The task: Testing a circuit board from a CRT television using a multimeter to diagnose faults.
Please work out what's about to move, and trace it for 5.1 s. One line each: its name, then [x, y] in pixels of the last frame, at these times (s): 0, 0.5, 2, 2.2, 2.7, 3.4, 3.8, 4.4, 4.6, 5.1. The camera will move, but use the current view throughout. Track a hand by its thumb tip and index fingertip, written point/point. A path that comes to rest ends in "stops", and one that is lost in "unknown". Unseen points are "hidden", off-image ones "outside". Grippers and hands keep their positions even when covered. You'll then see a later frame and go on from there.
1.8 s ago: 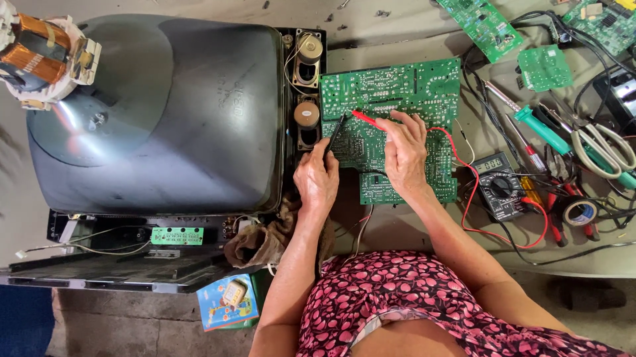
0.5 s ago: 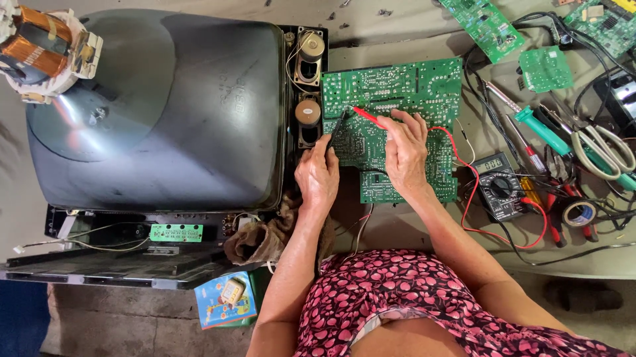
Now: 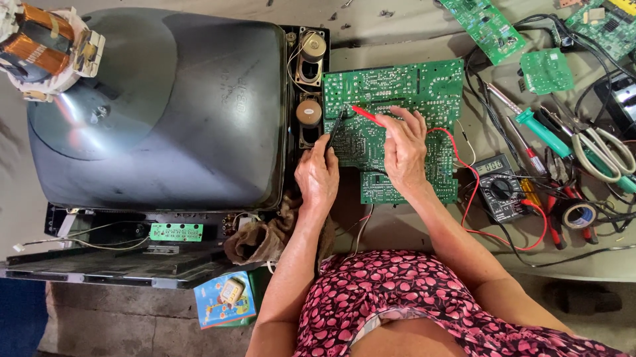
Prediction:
right hand: [392, 130]/[376, 116] [391, 131]/[375, 117] [390, 131]/[373, 120] [390, 131]/[374, 120] [388, 132]/[374, 119] [385, 133]/[369, 121] [386, 132]/[369, 119] [391, 133]/[370, 126] [389, 134]/[369, 127] [384, 139]/[366, 129]

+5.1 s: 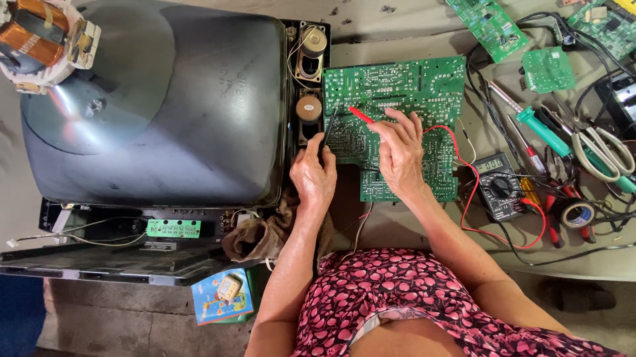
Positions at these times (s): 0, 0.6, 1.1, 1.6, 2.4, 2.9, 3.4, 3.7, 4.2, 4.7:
red multimeter probe: [366, 119] [357, 118] [357, 118] [373, 116] [381, 127] stops
black multimeter probe: [328, 129] [327, 129] [327, 129] [334, 129] [343, 135] stops
left hand: [324, 150]/[324, 137] [323, 149]/[322, 137] [324, 148]/[323, 136] [330, 149]/[330, 136] [336, 152]/[338, 141] [335, 153]/[337, 142] stops
right hand: [386, 135]/[368, 126] [378, 134]/[359, 125] [378, 134]/[359, 124] [396, 134]/[378, 125] [404, 147]/[385, 136] stops

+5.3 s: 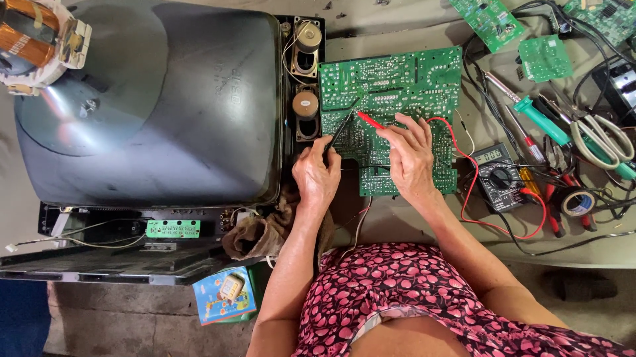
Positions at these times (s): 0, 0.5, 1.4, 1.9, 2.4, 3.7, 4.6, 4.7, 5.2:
red multimeter probe: [374, 123] [385, 121] [394, 124] [400, 123] [402, 126] [420, 123] [418, 125] stops
black multimeter probe: [338, 132] [346, 132] [352, 133] [356, 131] [357, 133] [367, 130] stops
left hand: [330, 150]/[332, 140] [337, 150]/[340, 138] [342, 151]/[345, 138] [343, 150]/[347, 137] [345, 151]/[349, 138] [357, 150]/[360, 137] stops
right hand: [398, 141]/[377, 131] [408, 139]/[389, 129] [417, 143]/[396, 132] [424, 144]/[403, 131] [425, 148]/[405, 134] [441, 145]/[422, 133] [439, 147]/[420, 134] stops

